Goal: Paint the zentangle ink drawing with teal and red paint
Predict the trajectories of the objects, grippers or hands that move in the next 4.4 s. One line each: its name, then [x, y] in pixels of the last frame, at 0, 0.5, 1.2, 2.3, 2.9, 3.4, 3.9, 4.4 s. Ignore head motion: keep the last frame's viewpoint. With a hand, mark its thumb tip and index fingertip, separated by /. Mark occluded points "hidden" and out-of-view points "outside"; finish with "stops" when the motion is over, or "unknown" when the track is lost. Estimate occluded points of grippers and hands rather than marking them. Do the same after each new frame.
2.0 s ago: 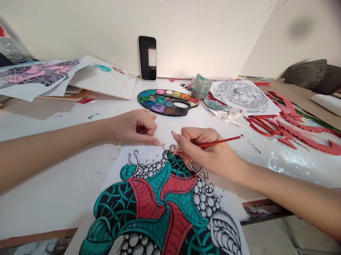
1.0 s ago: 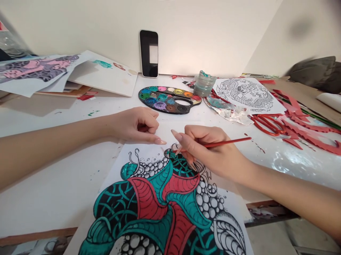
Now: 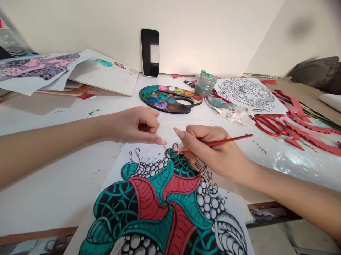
thin red paintbrush: [215, 143] [215, 143] [215, 143] [213, 144] [213, 146] [214, 151] [215, 154] [215, 155]
right hand: [173, 136]/[193, 157] [171, 141]/[192, 159] [171, 139]/[191, 158] [172, 142]/[187, 159] [173, 141]/[191, 160] [174, 144]/[198, 161] [175, 148]/[200, 164] [173, 151]/[193, 172]

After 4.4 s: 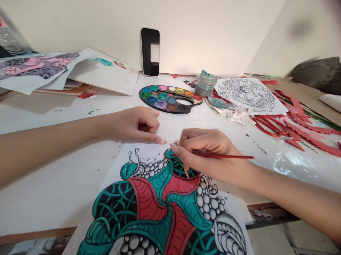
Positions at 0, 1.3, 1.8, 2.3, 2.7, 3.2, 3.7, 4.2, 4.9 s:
thin red paintbrush: [215, 156] [213, 147] [213, 151] [214, 150] [216, 150] [215, 149] [215, 149] [216, 148] [213, 150]
right hand: [173, 151]/[192, 173] [171, 140]/[190, 158] [174, 142]/[192, 163] [177, 138]/[193, 161] [177, 139]/[191, 162] [177, 139]/[192, 161] [176, 139]/[190, 161] [177, 139]/[192, 162] [172, 143]/[189, 164]

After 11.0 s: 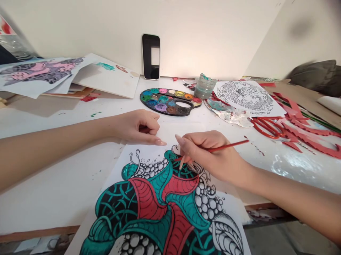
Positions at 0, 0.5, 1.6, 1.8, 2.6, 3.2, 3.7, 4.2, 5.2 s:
thin red paintbrush: [213, 149] [217, 142] [216, 144] [216, 139] [216, 139] [217, 139] [220, 137] stops
right hand: [171, 142]/[186, 162] [172, 140]/[207, 151] [177, 143]/[202, 158] [178, 136]/[202, 150] [185, 137]/[208, 152] [187, 139]/[206, 152] [191, 137]/[213, 147] [181, 133]/[212, 148] [191, 140]/[218, 150]

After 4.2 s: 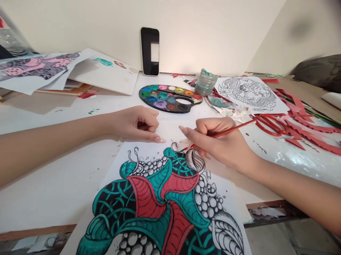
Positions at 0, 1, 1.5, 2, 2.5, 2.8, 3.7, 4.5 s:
thin red paintbrush: [220, 135] [221, 136] [221, 139] [220, 138] [220, 137] [221, 135] [232, 129] [232, 45]
left hand: [160, 140]/[137, 134] [160, 140]/[138, 133] [160, 140]/[137, 133] [160, 140]/[137, 132] [160, 140]/[137, 133] [160, 140]/[137, 133] [159, 138]/[137, 132] [159, 130]/[137, 124]
right hand: [181, 130]/[213, 146] [191, 137]/[219, 147] [181, 131]/[217, 142] [182, 133]/[213, 146] [187, 136]/[213, 147] [191, 136]/[217, 143] [187, 116]/[214, 143] [228, 27]/[231, 50]

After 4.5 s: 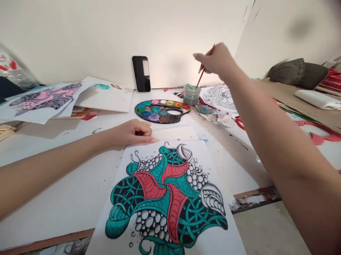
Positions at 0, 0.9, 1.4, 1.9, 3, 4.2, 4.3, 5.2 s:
thin red paintbrush: [205, 67] [209, 94] [210, 103] [169, 92] [172, 87] [202, 135] stops
right hand: [200, 56]/[205, 71] [206, 84]/[215, 95] [206, 96]/[216, 103] [164, 86]/[166, 98] [155, 79]/[171, 93] [172, 140]/[191, 149] [173, 140]/[191, 149] [177, 138]/[194, 148]

